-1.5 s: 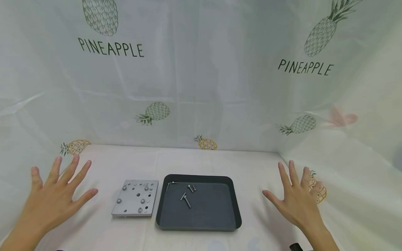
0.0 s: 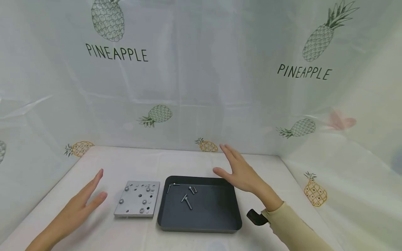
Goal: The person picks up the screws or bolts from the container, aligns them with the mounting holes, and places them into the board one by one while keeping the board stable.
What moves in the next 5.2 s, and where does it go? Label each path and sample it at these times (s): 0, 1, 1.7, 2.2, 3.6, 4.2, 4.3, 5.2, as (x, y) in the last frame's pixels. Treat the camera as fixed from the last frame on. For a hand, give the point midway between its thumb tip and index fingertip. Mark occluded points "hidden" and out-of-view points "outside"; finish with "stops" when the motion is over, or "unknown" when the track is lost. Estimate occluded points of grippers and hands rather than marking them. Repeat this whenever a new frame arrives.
long thick silver bolt: (188, 204) (188, 204) (188, 204) (188, 204) (189, 205) (192, 203) (192, 203) (183, 195)
left hand: (100, 184) (117, 198) (118, 202) (118, 208) stops
right hand: (219, 158) (202, 166) (191, 177) (189, 190) (186, 205) (188, 202) (188, 203) (183, 195)

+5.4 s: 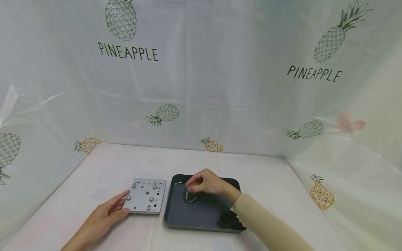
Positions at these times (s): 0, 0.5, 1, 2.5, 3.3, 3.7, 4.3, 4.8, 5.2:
long thick silver bolt: (187, 192) (174, 182) (157, 177) (138, 178) (138, 183) stops
right hand: (188, 192) (175, 181) (157, 176) (135, 177) (147, 175) (175, 178) (196, 193) (197, 199) (197, 201)

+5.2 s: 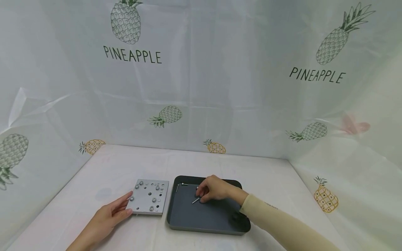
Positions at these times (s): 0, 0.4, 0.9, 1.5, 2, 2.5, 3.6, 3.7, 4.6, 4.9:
long thin silver screw: (196, 200) (196, 200) (196, 201) (197, 200) (197, 198) (197, 195) (182, 184) (180, 183) (156, 180) (153, 181)
right hand: (200, 202) (199, 203) (199, 204) (198, 202) (197, 201) (195, 196) (182, 185) (179, 183) (154, 180) (151, 182)

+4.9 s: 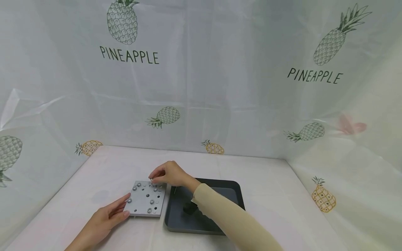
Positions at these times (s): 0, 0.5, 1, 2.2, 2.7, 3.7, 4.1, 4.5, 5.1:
short thick silver bolt: (196, 192) (196, 192) (196, 192) (196, 192) (194, 194) (190, 198) (188, 193) (184, 188) (174, 181)
right hand: (149, 183) (148, 184) (148, 186) (196, 193) (194, 195) (191, 202) (189, 197) (185, 191) (174, 183)

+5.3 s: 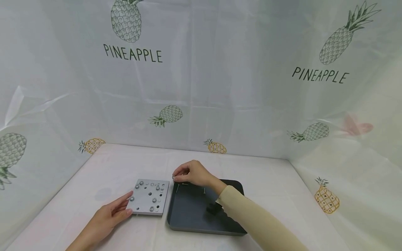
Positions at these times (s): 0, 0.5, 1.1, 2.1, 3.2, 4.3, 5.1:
short thick silver bolt: (173, 178) (168, 178) (163, 182) stops
right hand: (173, 181) (167, 180) (163, 183) (167, 182) (205, 190) (206, 196) (207, 199)

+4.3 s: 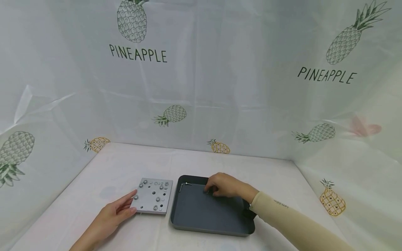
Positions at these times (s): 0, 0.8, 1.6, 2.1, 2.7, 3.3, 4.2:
short thin silver screw: (209, 192) (209, 194) (209, 193) (209, 193) (208, 191) (200, 189) (173, 185)
right hand: (209, 196) (210, 199) (209, 197) (209, 195) (208, 194) (201, 191) (174, 188)

